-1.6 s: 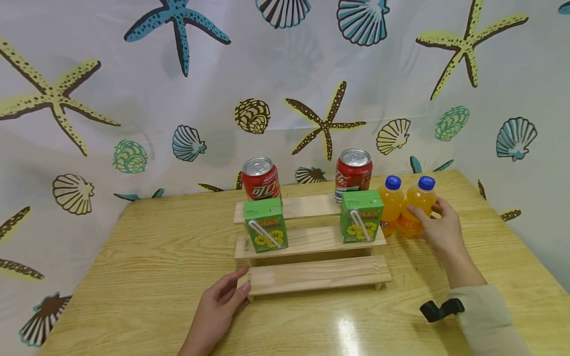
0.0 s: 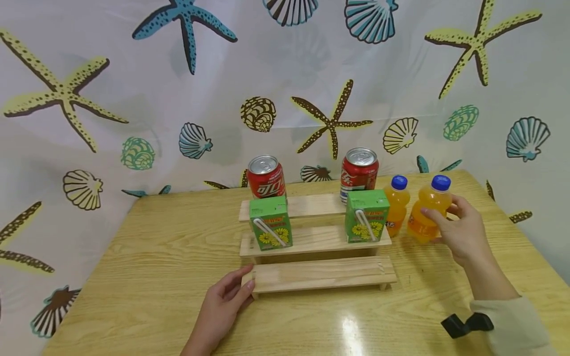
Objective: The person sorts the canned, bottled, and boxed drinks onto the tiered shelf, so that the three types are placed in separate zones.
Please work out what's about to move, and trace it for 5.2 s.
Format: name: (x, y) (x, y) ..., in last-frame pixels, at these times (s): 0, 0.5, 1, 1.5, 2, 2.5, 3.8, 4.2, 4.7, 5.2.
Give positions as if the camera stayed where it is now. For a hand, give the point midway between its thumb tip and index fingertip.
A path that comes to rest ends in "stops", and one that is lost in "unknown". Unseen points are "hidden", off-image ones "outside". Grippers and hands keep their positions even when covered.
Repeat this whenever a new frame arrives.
orange soda bottle with blue cap: (429, 211) (429, 215) (429, 218) (428, 224) (427, 229) (424, 234) (407, 246) (393, 251) (379, 254) (365, 257)
right hand: (400, 197) (401, 201) (401, 204) (399, 208) (397, 212) (395, 216) (378, 229) (365, 232) (352, 234) (339, 238)

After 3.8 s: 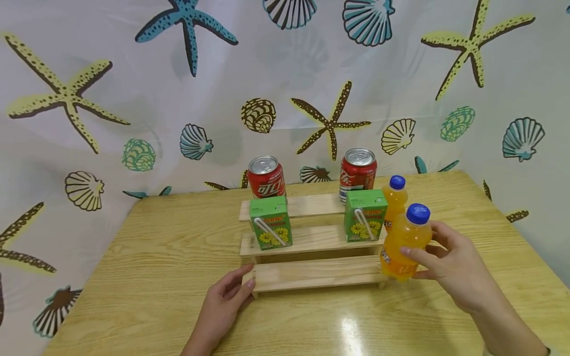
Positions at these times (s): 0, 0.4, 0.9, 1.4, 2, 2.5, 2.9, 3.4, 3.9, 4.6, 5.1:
orange soda bottle with blue cap: (405, 244) (391, 249) (378, 252) (364, 255) (343, 261) (329, 261) (319, 261) (305, 260) (294, 260) (280, 260) (276, 257)
right hand: (377, 228) (364, 231) (351, 233) (338, 237) (319, 244) (306, 245) (296, 245) (283, 246) (271, 245) (258, 246) (256, 243)

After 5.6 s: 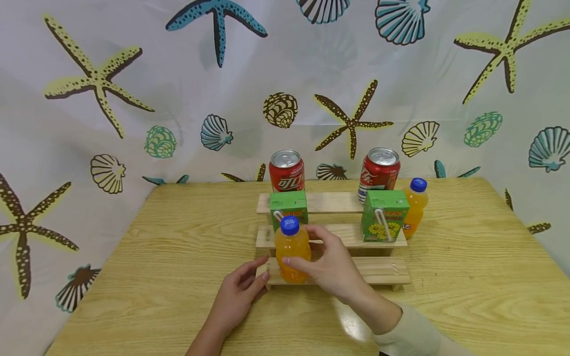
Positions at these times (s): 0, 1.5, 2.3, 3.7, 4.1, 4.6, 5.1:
right hand: (273, 237) (297, 239) (308, 232) (337, 220) (351, 215) (367, 208) (387, 202)

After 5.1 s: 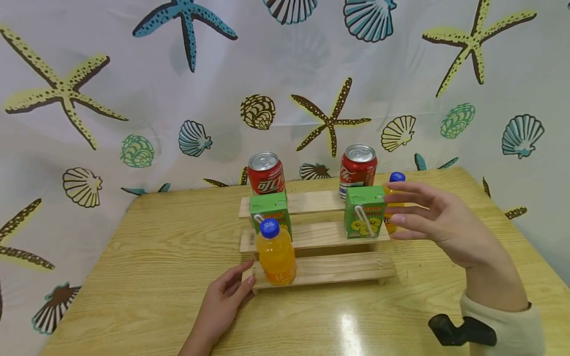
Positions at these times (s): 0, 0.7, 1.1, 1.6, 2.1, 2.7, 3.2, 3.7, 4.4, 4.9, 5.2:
right hand: (365, 198) (377, 191) (382, 188) (381, 186) (381, 182) (380, 183) (374, 185) (372, 186) (370, 189) stops

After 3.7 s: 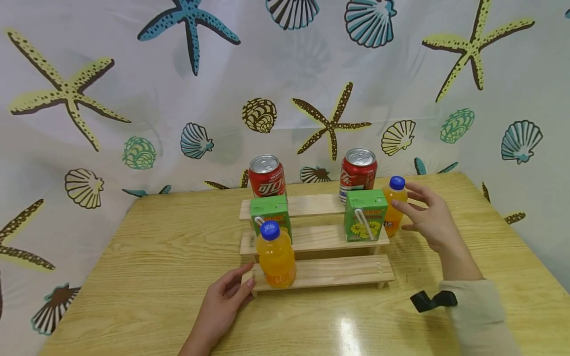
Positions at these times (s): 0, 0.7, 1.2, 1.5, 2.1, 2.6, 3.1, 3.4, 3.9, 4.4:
orange soda bottle with blue cap: (394, 206) (394, 206) (393, 206) (394, 206) (394, 206) (401, 208) (404, 213) (408, 217) (412, 224) (415, 228)
right hand: (372, 190) (370, 193) (368, 194) (368, 194) (369, 195) (375, 194) (379, 199) (382, 203) (386, 209) (390, 212)

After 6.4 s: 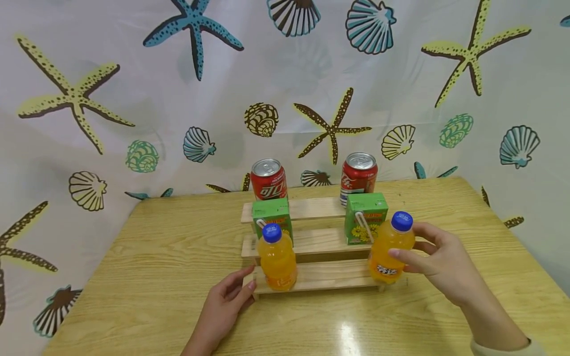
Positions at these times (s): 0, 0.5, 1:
orange soda bottle with blue cap: (392, 249) (382, 251) (373, 253)
right hand: (367, 231) (359, 233) (350, 234)

